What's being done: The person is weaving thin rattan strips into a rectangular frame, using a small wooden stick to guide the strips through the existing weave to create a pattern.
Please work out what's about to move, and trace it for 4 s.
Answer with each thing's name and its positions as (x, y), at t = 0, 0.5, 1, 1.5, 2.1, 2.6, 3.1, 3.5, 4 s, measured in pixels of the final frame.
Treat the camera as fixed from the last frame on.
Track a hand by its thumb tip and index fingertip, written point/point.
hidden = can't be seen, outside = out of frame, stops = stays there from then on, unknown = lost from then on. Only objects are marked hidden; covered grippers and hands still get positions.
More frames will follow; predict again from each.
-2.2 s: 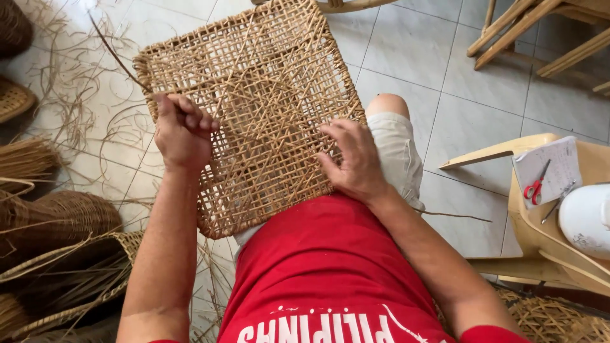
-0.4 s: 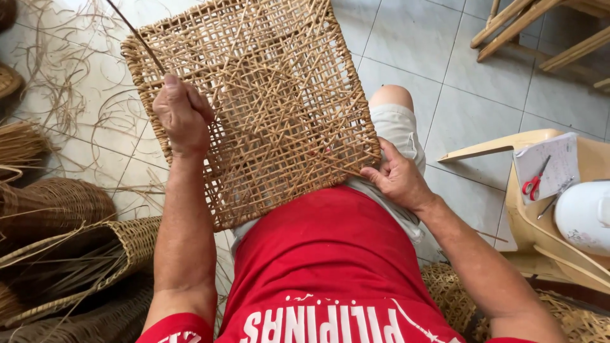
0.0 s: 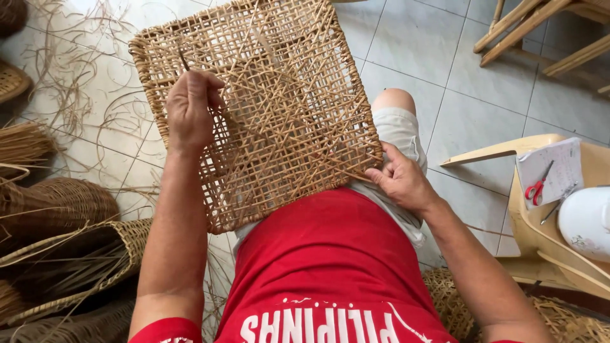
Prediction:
thin rattan strip: (185, 65) (235, 133) (222, 155) (209, 164) (220, 183) (211, 209) (213, 193) (211, 192) (206, 193)
left hand: (194, 72)/(221, 87) (237, 120)/(225, 119) (235, 111)/(224, 115) (238, 109)/(227, 112) (236, 130)/(227, 128) (233, 132)/(225, 138) (226, 124)/(220, 130) stops
right hand: (368, 172)/(372, 143) (356, 151)/(373, 115) (344, 143)/(369, 101) (344, 146)/(370, 105) (294, 141)/(283, 123) (280, 142)/(270, 135) (285, 137)/(275, 136) (305, 123)/(291, 124) (303, 128)/(291, 127)

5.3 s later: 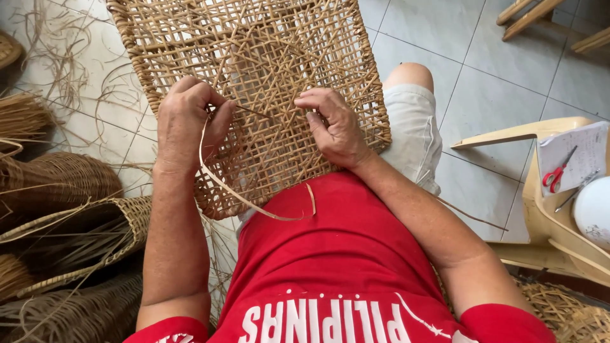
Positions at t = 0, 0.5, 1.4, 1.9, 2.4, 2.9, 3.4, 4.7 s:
thin rattan strip: (212, 177) (212, 168) (226, 180) (228, 147) (201, 126) (130, 77) (135, 112) (243, 181)
left hand: (228, 106)/(219, 109) (231, 106)/(220, 107) (254, 114)/(239, 116) (240, 99)/(227, 103) (139, 130)/(121, 132) outside/(12, 53) (25, 79)/(33, 82) (179, 133)/(168, 120)
right hand: (310, 114)/(293, 104) (310, 114)/(294, 108) (310, 112)/(295, 111) (314, 111)/(298, 107) (296, 119)/(283, 113) (266, 118)/(244, 103) (267, 152)/(257, 140) (295, 190)/(293, 189)

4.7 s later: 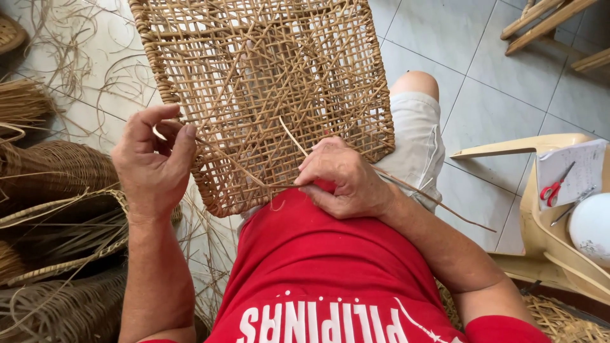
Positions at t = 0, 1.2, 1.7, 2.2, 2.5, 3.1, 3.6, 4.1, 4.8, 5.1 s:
thin rattan strip: (250, 175) (253, 177) (248, 178) (258, 195) (300, 219) (304, 212) (309, 213) (310, 216) (365, 189) (363, 186)
left hand: (189, 123)/(178, 110) (207, 129)/(195, 117) (197, 122)/(184, 111) (225, 139)/(219, 127) (247, 151)/(240, 142) (257, 156)/(248, 150) (248, 161)/(244, 153) (261, 169)/(258, 158) (297, 175)/(301, 141) (292, 171)/(300, 148)
right hand: (301, 186)/(299, 185) (300, 186)/(296, 184) (298, 183)/(290, 181) (299, 180)/(274, 162) (314, 133)/(289, 122) (267, 193)/(259, 154) (270, 192)/(266, 191) (267, 190)/(261, 187) (332, 133)/(328, 122) (330, 134)/(327, 122)

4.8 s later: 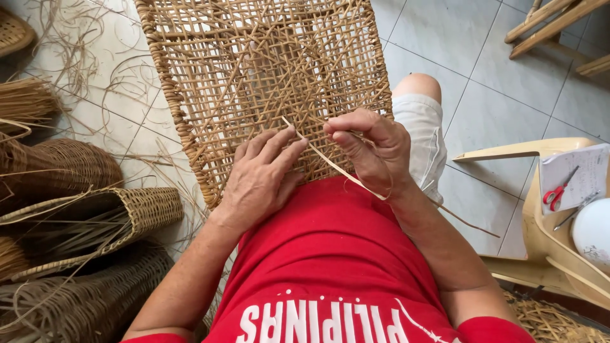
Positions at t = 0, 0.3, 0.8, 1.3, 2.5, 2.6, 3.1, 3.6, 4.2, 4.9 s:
thin rattan strip: (367, 189) (365, 186) (366, 186) (364, 185) (363, 194) (363, 194) (363, 194) (350, 204) (238, 143) (247, 142)
left hand: (300, 174)/(304, 141) (294, 171)/(302, 148) (294, 170)/(300, 156) (292, 168)/(300, 154) (300, 164)/(308, 145) (300, 165)/(307, 146) (302, 165)/(307, 147) (294, 154)/(299, 149) (243, 95)/(233, 99) (240, 96)/(231, 100)
right hand: (335, 133)/(331, 122) (333, 134)/(329, 122) (335, 135)/(333, 122) (335, 135)/(332, 121) (329, 142)/(326, 129) (328, 142)/(326, 130) (328, 140)/(325, 129) (325, 142)/(321, 130) (321, 135)/(313, 129) (332, 128)/(323, 117)

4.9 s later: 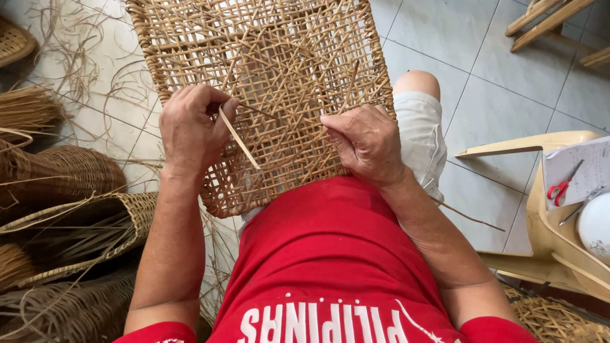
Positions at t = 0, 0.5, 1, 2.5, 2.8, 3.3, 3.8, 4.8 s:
thin rattan strip: (242, 145) (313, 223) (338, 196) (361, 154) (357, 176) (352, 184) (354, 186) (338, 177)
left hand: (235, 100)/(225, 104) (284, 166)/(285, 167) (298, 171)/(295, 170) (278, 156)/(287, 123) (281, 160)/(292, 133) (282, 163)/(290, 137) stops
right hand: (327, 129)/(318, 119) (326, 136)/(317, 125) (324, 124)/(305, 122) (324, 115)/(310, 128) (311, 125)/(304, 130) (310, 127)/(305, 131) (317, 124)/(308, 126) (295, 125)/(302, 131)

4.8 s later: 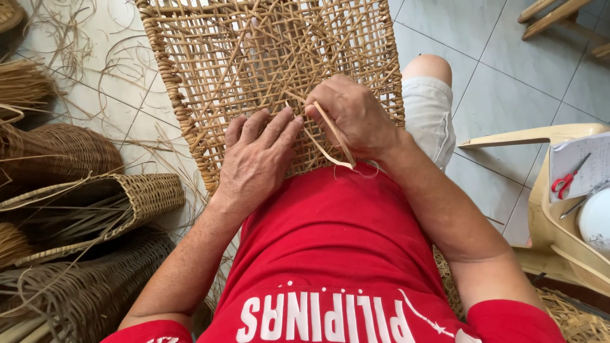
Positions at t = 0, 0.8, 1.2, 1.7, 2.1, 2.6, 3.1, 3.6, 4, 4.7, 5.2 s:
thin rattan strip: (349, 164) (372, 146) (378, 152) (369, 174) (369, 171) (351, 163) (344, 175) (340, 146) (337, 146) (317, 140) (383, 169)
left hand: (289, 150)/(299, 119) (275, 78)/(267, 92) (277, 84)/(281, 64) (280, 82)/(273, 104) (265, 103)/(252, 111) (305, 160)/(318, 132) (308, 163)/(318, 142) (308, 162)/(319, 143) (305, 161)/(313, 150) (291, 152)/(305, 137) (260, 101)/(266, 80)
right hand: (307, 107)/(312, 114) (290, 66)/(283, 68) (294, 89)/(297, 101) (286, 88)/(282, 83) (300, 88)/(300, 87) (296, 90)/(297, 87) (289, 94)/(294, 95) (295, 82)/(297, 82) (292, 87)/(295, 87) (295, 85)/(297, 90) (291, 83)/(290, 88)

